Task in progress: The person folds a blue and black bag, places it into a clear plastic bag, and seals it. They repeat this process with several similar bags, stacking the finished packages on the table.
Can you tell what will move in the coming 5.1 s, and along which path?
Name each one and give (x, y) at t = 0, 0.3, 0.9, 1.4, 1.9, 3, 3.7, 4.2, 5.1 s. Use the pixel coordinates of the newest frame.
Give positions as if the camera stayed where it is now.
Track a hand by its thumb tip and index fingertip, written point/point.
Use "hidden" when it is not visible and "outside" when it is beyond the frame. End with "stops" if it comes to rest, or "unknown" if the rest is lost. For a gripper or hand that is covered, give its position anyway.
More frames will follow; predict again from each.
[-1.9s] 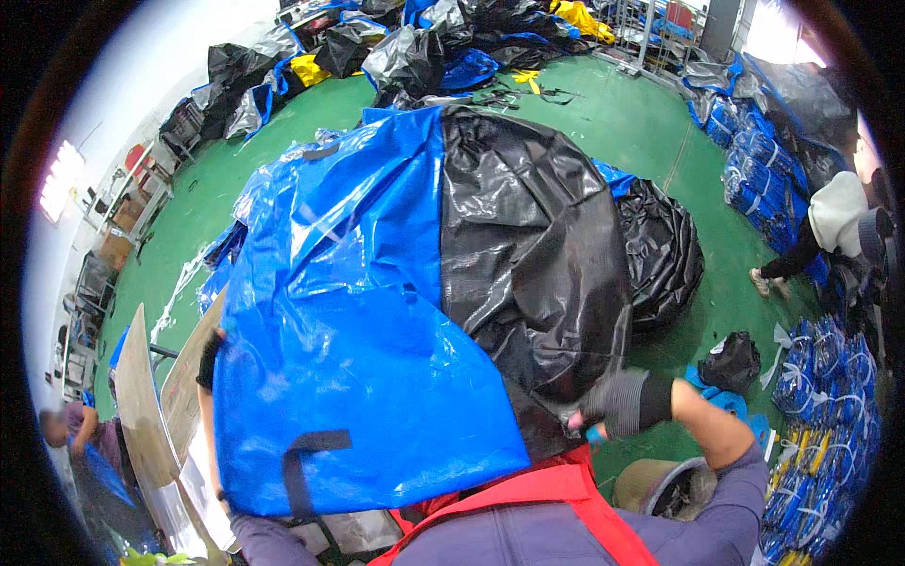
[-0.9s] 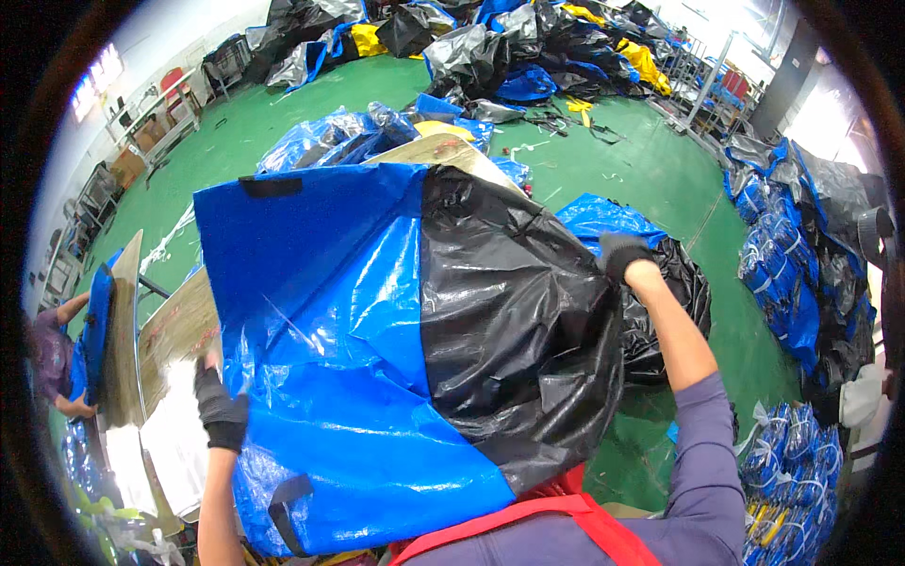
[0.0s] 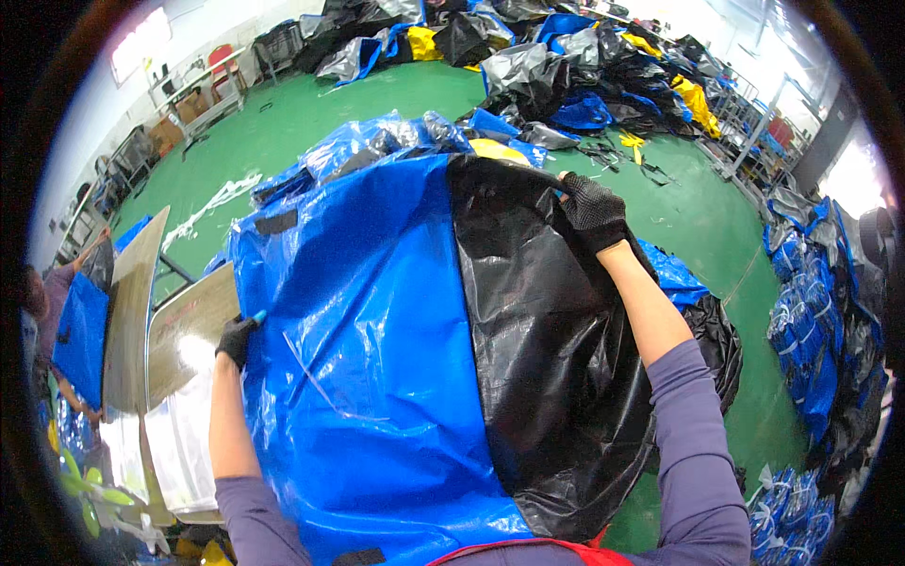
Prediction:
blue and black tarp bag: (438, 354) (429, 360) (445, 406) (452, 410) (473, 400) (454, 379) (433, 390) (457, 380) (440, 386)
left hand: (248, 314)/(244, 312) (336, 312)/(292, 270) (323, 392)/(316, 365) (329, 415)/(311, 371) (483, 389)/(477, 335) (383, 453)/(398, 428) (267, 438)/(247, 400) (339, 413)/(320, 407) (320, 410)/(316, 388)
right hand: (564, 196)/(562, 177) (523, 194)/(528, 181) (554, 361)/(540, 356) (544, 346)/(545, 298) (630, 266)/(631, 263) (545, 340)/(550, 335) (551, 360)/(567, 352) (610, 298)/(638, 270) (621, 291)/(632, 264)

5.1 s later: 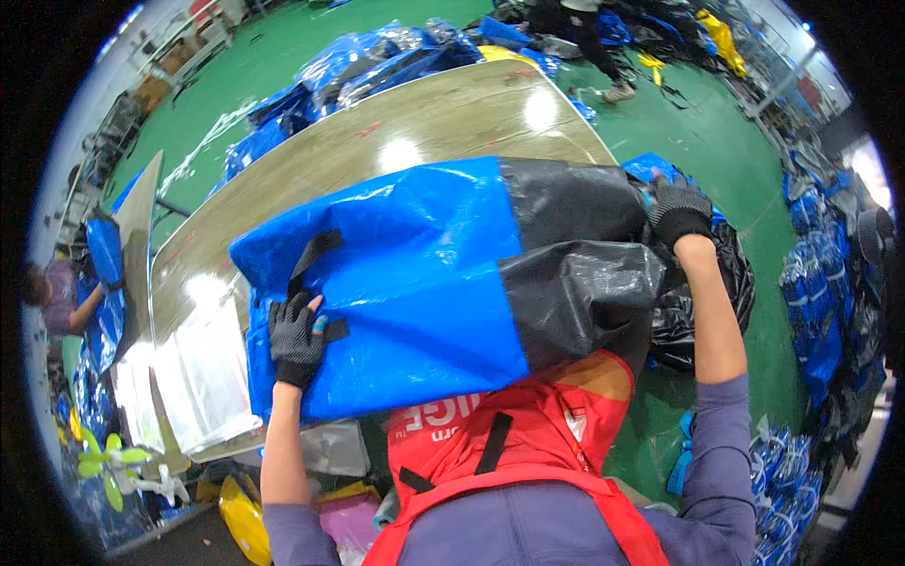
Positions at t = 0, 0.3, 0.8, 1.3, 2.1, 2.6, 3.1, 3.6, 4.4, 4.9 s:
blue and black tarp bag: (445, 283) (466, 276) (474, 268) (478, 250) (468, 275) (487, 265) (494, 260) (442, 278) (424, 281) (421, 278)
left hand: (322, 318)/(317, 296) (320, 309)/(310, 294) (460, 286)/(470, 253) (423, 366)/(445, 317) (271, 317)/(246, 293) (513, 288)/(506, 232) (565, 278)/(552, 213) (543, 292)/(532, 252) (442, 292)/(433, 247) (437, 285)/(429, 244)
right hand: (640, 195)/(652, 169) (515, 276)/(517, 214) (563, 351)/(565, 318) (506, 197)/(523, 193) (533, 199)/(551, 202) (535, 195)/(545, 182) (644, 211)/(664, 192) (478, 295)/(468, 239) (460, 332)/(439, 250) (437, 287)/(447, 222)

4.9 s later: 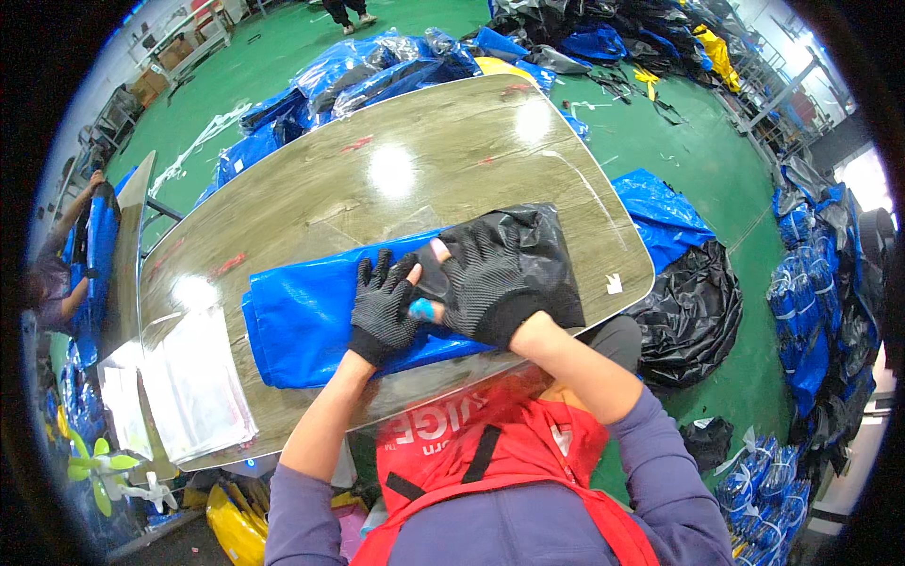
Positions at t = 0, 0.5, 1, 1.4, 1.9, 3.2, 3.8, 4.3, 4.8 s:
blue and black tarp bag: (413, 297) (409, 298) (404, 291) (401, 286) (508, 283) (505, 251) (498, 256) (508, 261) (546, 211)
clear plastic bag: (445, 375) (445, 375) (445, 375) (445, 375) (445, 375) (445, 375) (445, 375) (461, 357) (498, 298)
left hand: (429, 304)/(421, 262) (272, 325)/(240, 300) (266, 318)/(271, 308) (251, 339)/(268, 326) (454, 286)/(456, 228) (536, 283)/(548, 254) (494, 303)/(486, 248) (499, 203)/(453, 192) (483, 149)/(480, 150)
right hand: (429, 307)/(441, 242) (385, 286)/(384, 247) (378, 286)/(381, 249) (387, 296)/(379, 260) (465, 330)/(476, 280) (489, 339)/(481, 302) (517, 220)/(513, 187) (551, 333)/(552, 268) (593, 262)/(617, 223)

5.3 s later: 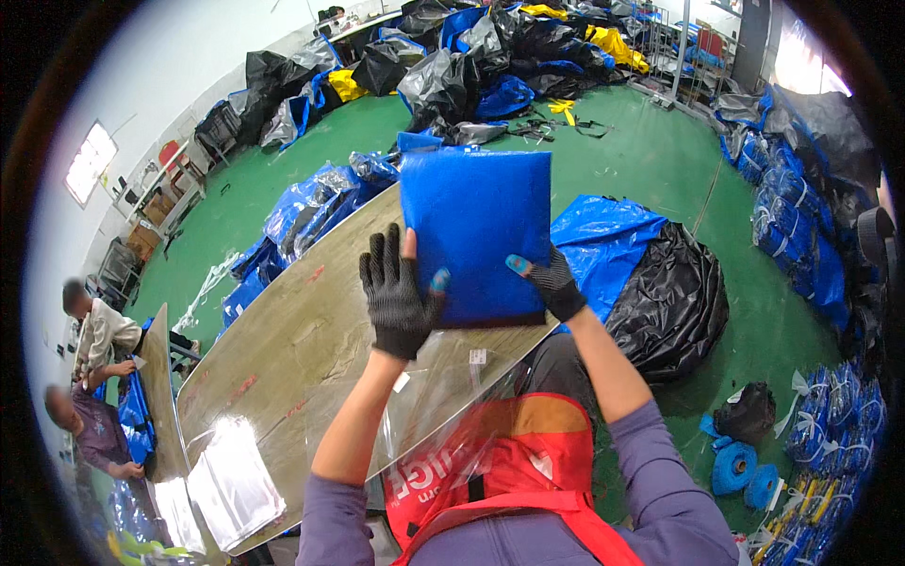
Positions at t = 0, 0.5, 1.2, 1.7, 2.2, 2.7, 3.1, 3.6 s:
blue and black tarp bag: (475, 238) (480, 346) (457, 452) (477, 428) (568, 381) (567, 392) (539, 375) (512, 405)
clear plastic bag: (445, 389) (427, 417) (408, 392) (398, 389) (418, 378) (417, 357) (414, 349) (410, 345)
left hand: (443, 278)/(409, 234) (402, 399)/(373, 375) (468, 396)/(457, 353) (402, 417)/(398, 388) (378, 389)/(364, 360) (411, 368)/(397, 343) (435, 368)/(427, 362) (426, 370)/(426, 366)
right hand: (509, 260)/(513, 234) (512, 329)/(510, 325) (487, 429)/(478, 414) (512, 415)/(504, 397) (613, 374)/(608, 363) (613, 379)/(604, 368) (573, 351)/(566, 347) (542, 385)/(537, 357)

